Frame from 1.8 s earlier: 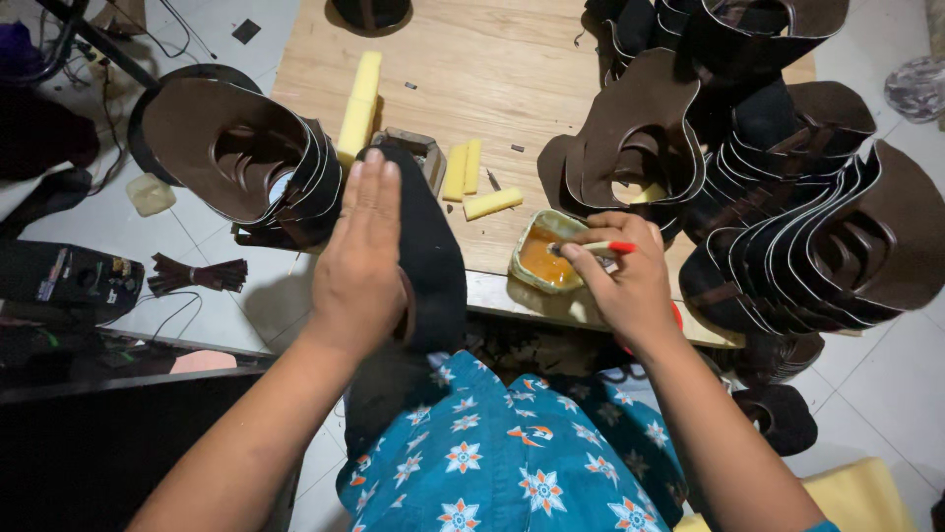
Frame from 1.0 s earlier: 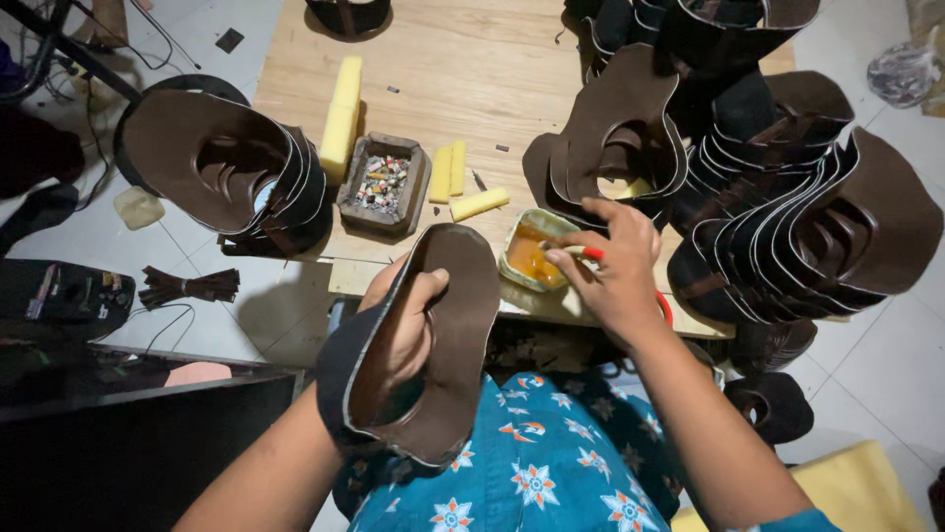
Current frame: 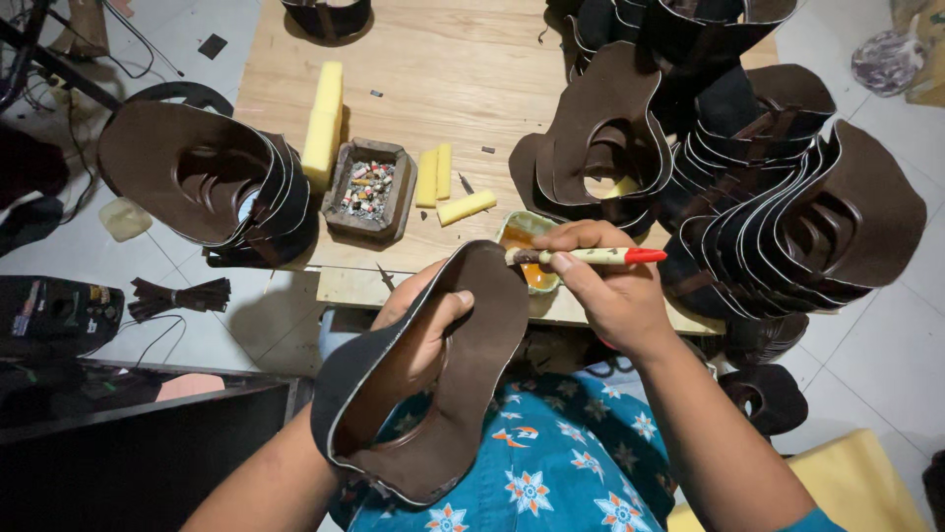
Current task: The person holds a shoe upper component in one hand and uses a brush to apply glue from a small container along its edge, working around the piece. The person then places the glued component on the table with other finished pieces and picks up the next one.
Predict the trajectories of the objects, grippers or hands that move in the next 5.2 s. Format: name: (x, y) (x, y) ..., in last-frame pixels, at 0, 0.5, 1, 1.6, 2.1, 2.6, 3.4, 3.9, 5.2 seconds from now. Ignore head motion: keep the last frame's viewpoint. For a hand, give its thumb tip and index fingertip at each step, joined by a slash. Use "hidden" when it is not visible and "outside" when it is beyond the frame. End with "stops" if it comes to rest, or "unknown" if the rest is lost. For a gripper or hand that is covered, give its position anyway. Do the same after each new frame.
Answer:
black shoe upper with brown lining: (436, 369) (427, 359) (469, 355) (460, 326) (432, 319) (459, 343) (458, 356) (444, 338) (438, 334)
glue brush with red-tipped handle: (586, 256) (598, 265) (571, 251) (550, 255) (603, 268) (609, 249) (588, 268) (572, 256) (555, 268)
left hand: (465, 302)/(493, 261) (445, 287)/(469, 245) (468, 282)/(454, 242) (448, 296)/(455, 251) (458, 278)/(462, 271) (491, 300)/(506, 269) (488, 336)/(483, 317) (482, 325)/(487, 298) (473, 315)/(471, 277)
right hand: (564, 264)/(558, 249) (569, 265)/(566, 259) (550, 255)/(546, 249) (529, 256)/(544, 246) (583, 271)/(583, 262) (588, 241)/(578, 235) (564, 269)/(557, 265) (546, 258)/(540, 247) (530, 273)/(522, 264)

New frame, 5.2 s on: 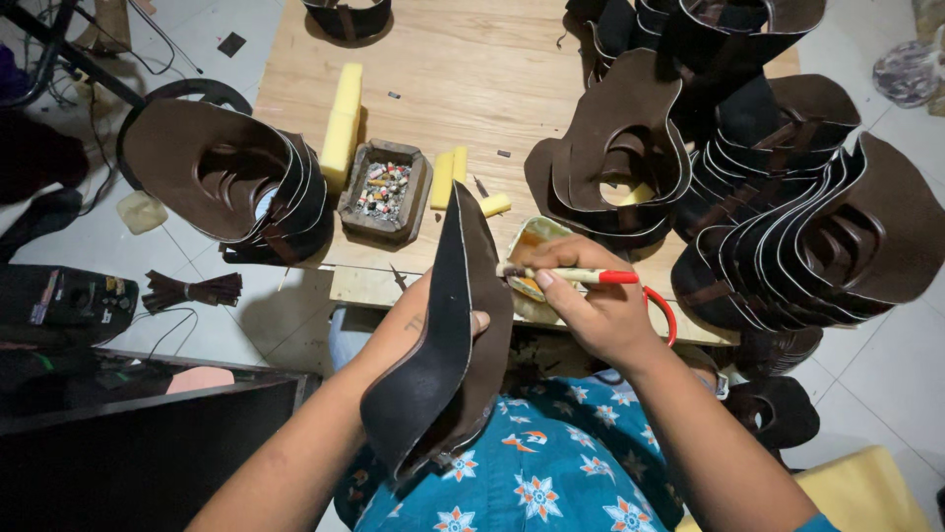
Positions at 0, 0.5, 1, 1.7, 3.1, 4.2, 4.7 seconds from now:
black shoe upper with brown lining: (450, 337) (464, 285) (420, 290) (457, 305) (441, 298) (436, 286) (439, 279)
glue brush with red-tipped handle: (570, 275) (567, 254) (602, 271) (573, 278) (593, 272) (549, 348) (576, 298)
left hand: (486, 320)/(484, 281) (424, 280)/(432, 246) (433, 254)/(446, 241) (484, 286)/(484, 263) (485, 300)/(486, 276) (468, 274)/(467, 272) (446, 265)/(456, 267)
right hand: (544, 279)/(536, 270) (546, 261)/(565, 231) (582, 277)/(586, 267) (548, 284)/(541, 267) (562, 270)/(558, 253) (522, 352)/(525, 335) (552, 297)/(548, 278)

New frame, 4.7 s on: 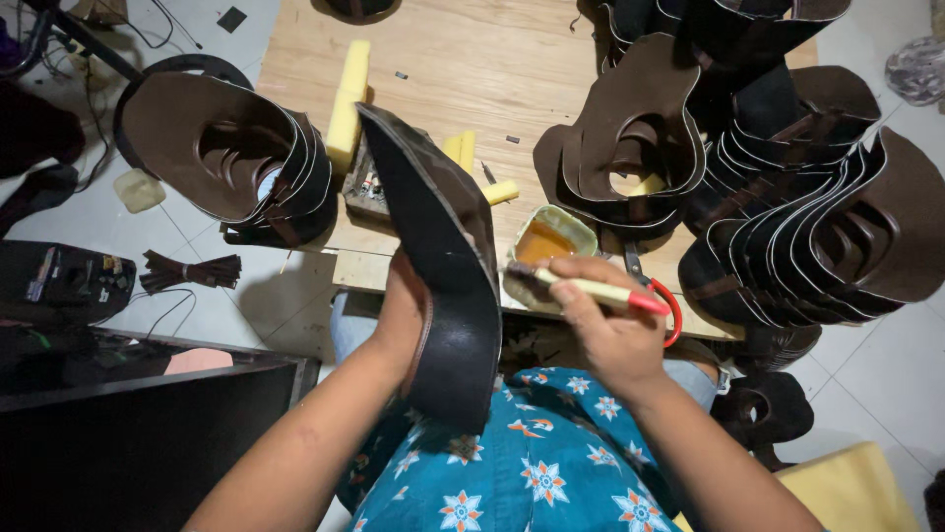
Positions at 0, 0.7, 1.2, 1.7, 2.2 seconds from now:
black shoe upper with brown lining: (446, 266) (426, 262) (428, 250) (466, 249) (517, 25)
glue brush with red-tipped handle: (588, 288) (637, 255) (619, 259) (619, 259) hidden
left hand: (453, 252)/(463, 254) (447, 242)/(453, 227) (445, 235)/(434, 216) (487, 264)/(486, 253) (425, 253)/(414, 263)
right hand: (561, 287)/(557, 268) (631, 245)/(619, 250) (594, 301)/(586, 288) (544, 333)/(519, 282) (541, 72)/(547, 85)

